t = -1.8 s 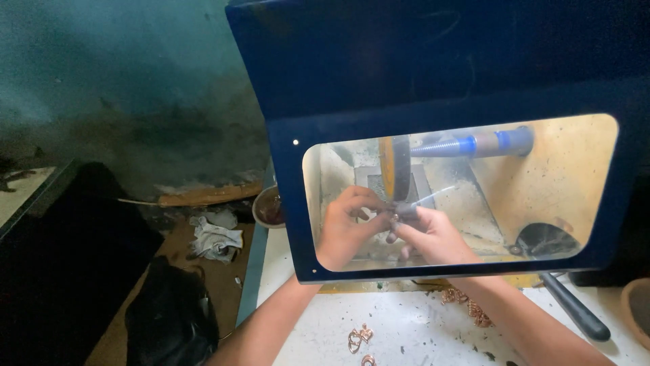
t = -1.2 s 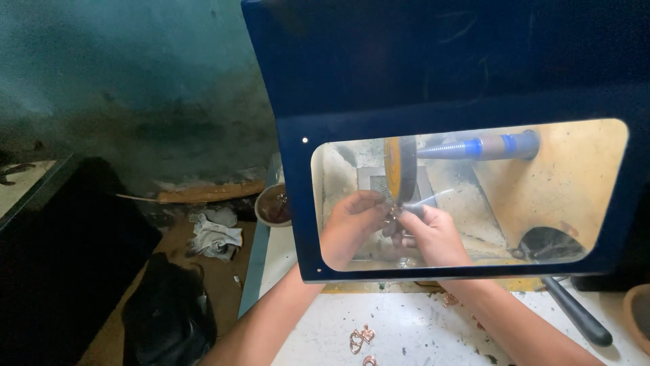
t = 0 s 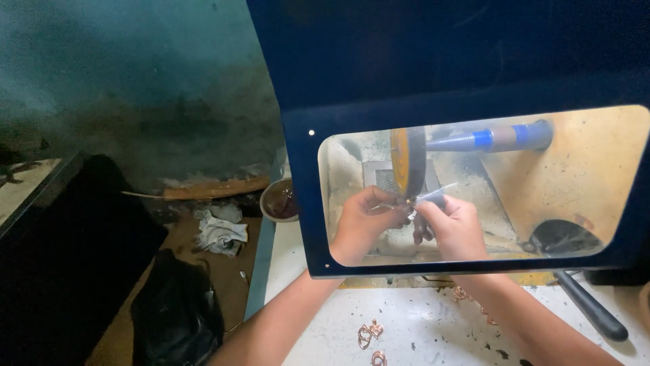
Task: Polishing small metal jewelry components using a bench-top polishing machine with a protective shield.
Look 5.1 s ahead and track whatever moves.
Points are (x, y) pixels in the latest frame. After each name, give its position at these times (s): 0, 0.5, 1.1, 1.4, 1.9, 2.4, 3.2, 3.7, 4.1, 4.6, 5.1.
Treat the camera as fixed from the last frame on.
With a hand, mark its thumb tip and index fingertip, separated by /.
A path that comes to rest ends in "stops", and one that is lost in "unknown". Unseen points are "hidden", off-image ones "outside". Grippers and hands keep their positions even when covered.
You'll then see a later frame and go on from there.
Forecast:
right hand: (415, 206)/(410, 219) (398, 195)/(408, 221) (408, 207)/(414, 237) (403, 197)/(411, 224) (402, 198)/(417, 224) (404, 203)/(413, 230) (402, 215)/(414, 237) (398, 220)/(405, 230) (404, 224)/(417, 231) (406, 208)/(408, 232) (402, 202)/(408, 222)

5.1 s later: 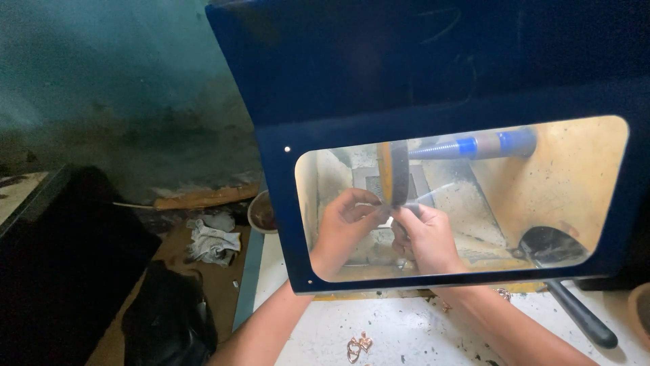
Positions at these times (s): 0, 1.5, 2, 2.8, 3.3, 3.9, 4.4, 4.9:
small copper-colored jewelry piece: (392, 208) (393, 211) (392, 217) (397, 219) (394, 216) (387, 213) (398, 235) (397, 237)
left hand: (383, 214)/(379, 198) (388, 213)/(381, 201) (394, 223)/(384, 213) (394, 228)/(395, 216) (393, 226)/(392, 215) (386, 214)/(374, 206) (399, 251)/(400, 225) (388, 229)/(399, 228)
right hand: (388, 209)/(394, 230) (391, 212)/(401, 235) (393, 219)/(406, 251) (393, 220)/(399, 249) (396, 218)/(397, 244) (386, 210)/(398, 237) (400, 234)/(403, 258) (401, 243)/(390, 258)

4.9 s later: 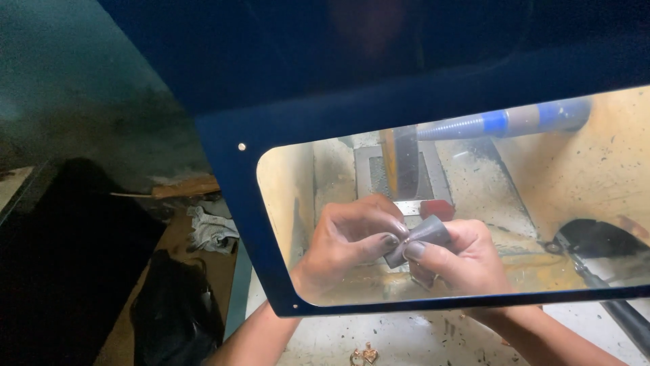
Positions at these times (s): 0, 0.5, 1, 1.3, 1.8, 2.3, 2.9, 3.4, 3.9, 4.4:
small copper-colored jewelry piece: (404, 241) (403, 243) (400, 231) (399, 216) (394, 209) (397, 214) (398, 206) (398, 204) (395, 207) (399, 211)
left hand: (392, 236)/(407, 233) (393, 239)/(404, 236) (398, 230)/(401, 223) (400, 221)/(396, 214) (393, 215)/(395, 215) (388, 208)/(396, 208) (388, 204)/(393, 200) (393, 207)/(392, 196) (391, 204)/(386, 194) (396, 218)/(393, 197)
right hand: (410, 246)/(397, 263) (408, 247)/(394, 263) (404, 234)/(419, 261) (408, 224)/(435, 252) (402, 228)/(430, 246) (397, 221)/(420, 187) (399, 209)/(420, 176) (390, 203)/(418, 176) (391, 199)/(407, 178) (407, 217)/(423, 181)

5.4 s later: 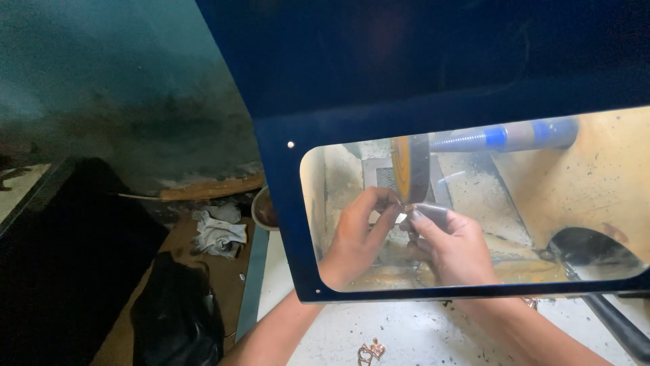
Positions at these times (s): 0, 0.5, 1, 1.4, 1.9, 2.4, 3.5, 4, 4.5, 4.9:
left hand: (397, 209)/(400, 203) (391, 202)/(396, 196) (387, 201)/(394, 193) (381, 203)/(390, 199) (390, 218)/(392, 218) (394, 200)/(398, 194) (392, 217)/(389, 209) (397, 213)/(397, 213) (397, 204)/(399, 200) (395, 219)/(394, 215)
right hand: (411, 217)/(407, 207) (404, 207)/(401, 208) (396, 205)/(397, 212) (391, 210)/(391, 223) (407, 229)/(398, 229) (414, 213)/(407, 217) (401, 222)/(395, 224) (408, 213)/(413, 232) (408, 203)/(398, 210) (407, 223)/(402, 234)

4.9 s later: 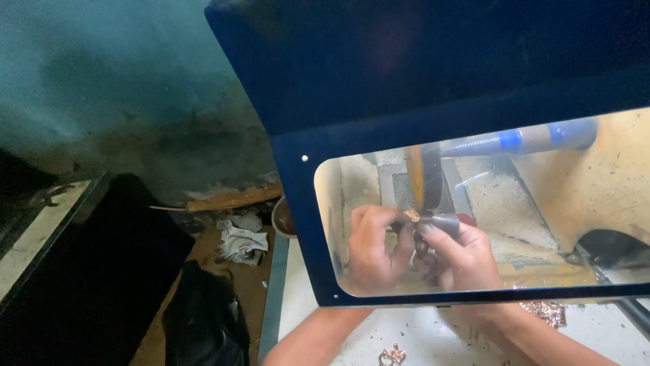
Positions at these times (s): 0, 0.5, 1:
small copper-colored jewelry piece: (412, 216) (435, 214) (423, 212)
left hand: (408, 222)/(407, 218) (427, 217)/(429, 220) (417, 209)/(418, 212)
right hand: (421, 227)/(417, 238) (434, 222)/(430, 230) (423, 213)/(422, 231)

